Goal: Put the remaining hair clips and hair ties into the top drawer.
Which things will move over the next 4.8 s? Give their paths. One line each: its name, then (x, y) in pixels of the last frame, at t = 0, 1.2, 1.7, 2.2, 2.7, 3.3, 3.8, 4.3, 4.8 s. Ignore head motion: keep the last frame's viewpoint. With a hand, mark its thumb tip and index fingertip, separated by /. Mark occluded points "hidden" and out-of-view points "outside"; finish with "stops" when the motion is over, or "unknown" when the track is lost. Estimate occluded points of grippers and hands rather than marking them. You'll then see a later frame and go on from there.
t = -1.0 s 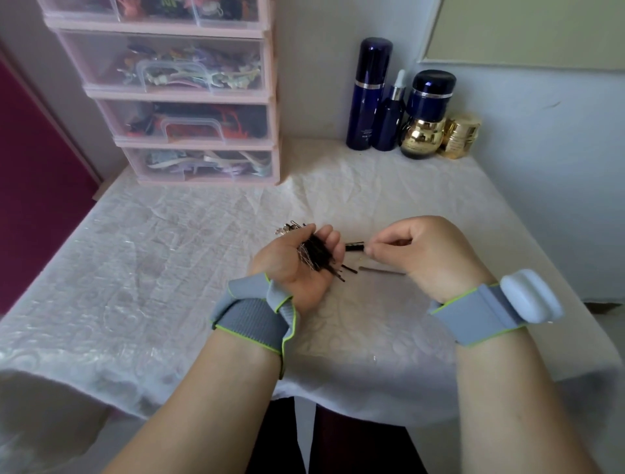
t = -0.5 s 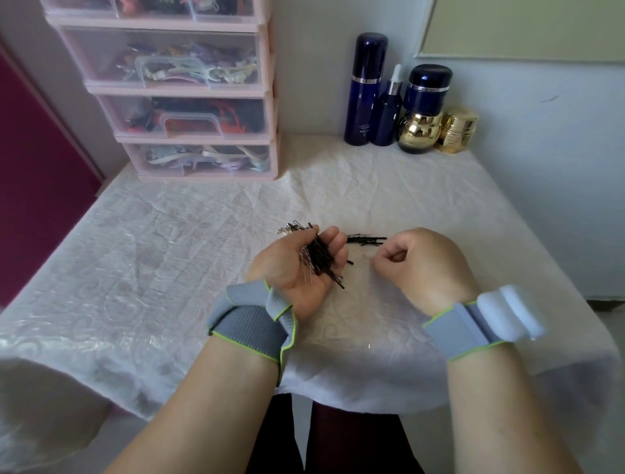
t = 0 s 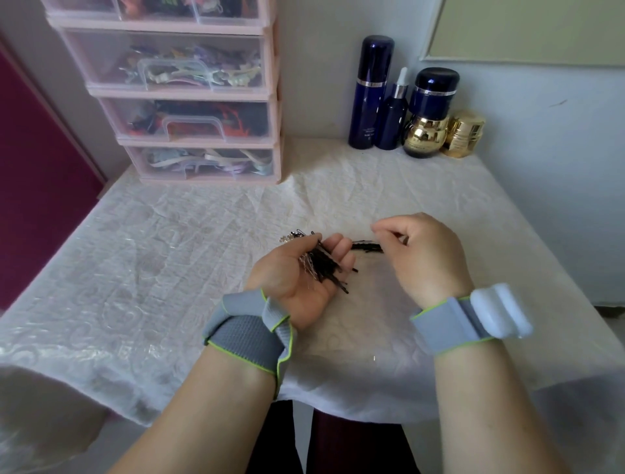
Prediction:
bunch of bobby pins: (319, 261) (318, 257) (318, 256) (322, 255) (331, 252) (307, 246) (303, 243) (301, 244) (319, 241)
small cluster of black bobby pins: (367, 246) (359, 250) (360, 235) (361, 219) (343, 210) hidden hidden hidden hidden
black bobby pin: hidden hidden hidden (354, 236) (354, 236) (354, 236) (354, 236) (350, 233) (333, 234)
left hand: (326, 238)/(336, 238) (323, 242)/(330, 232) (324, 241)/(331, 232) (329, 239)/(335, 230) (341, 229)/(355, 233) (309, 229)/(317, 220) (306, 227)/(313, 217) (303, 227)/(311, 218) (330, 216)/(339, 218)
right hand: (376, 227)/(367, 226) (369, 248)/(371, 254) (372, 241)/(377, 251) (371, 226)/(373, 235) (355, 221)/(355, 230) (380, 235)/(380, 236) (370, 221)/(366, 230) (373, 236)/(373, 245) (331, 212)/(330, 227)

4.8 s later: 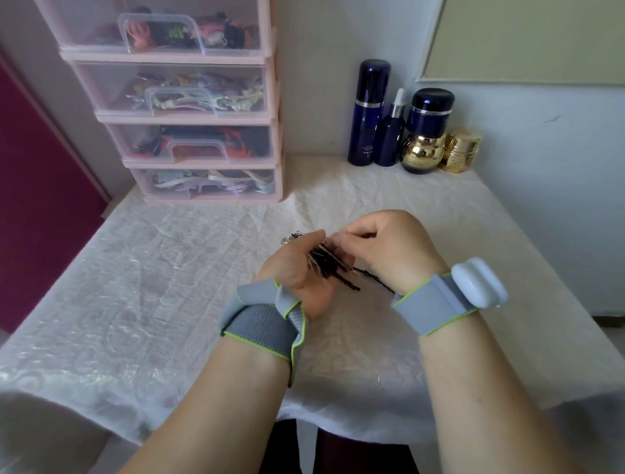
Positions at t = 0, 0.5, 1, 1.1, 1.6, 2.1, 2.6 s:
bunch of bobby pins: (321, 260) (302, 261) (305, 263) (306, 264) (313, 265) (294, 263) (299, 262)
black bobby pin: (361, 272) (361, 272) (343, 255) (337, 238) hidden hidden hidden
black bobby pin: (382, 283) (382, 283) (382, 283) (382, 283) (382, 283) (344, 284) (325, 238)
black bobby pin: (348, 285) (348, 285) (348, 285) (348, 285) (348, 285) (344, 284) (329, 238)
left hand: (332, 235)/(341, 238) (306, 240)/(310, 232) (307, 242)/(311, 235) (310, 242)/(314, 235) (318, 241)/(320, 234) (297, 239)/(300, 232) (301, 239)/(308, 237)
right hand: (332, 232)/(332, 247) (368, 252)/(370, 258) (358, 256)/(362, 262) (349, 243)/(353, 257) (358, 259)/(368, 264) (333, 268)/(341, 276) (325, 227)/(330, 241)

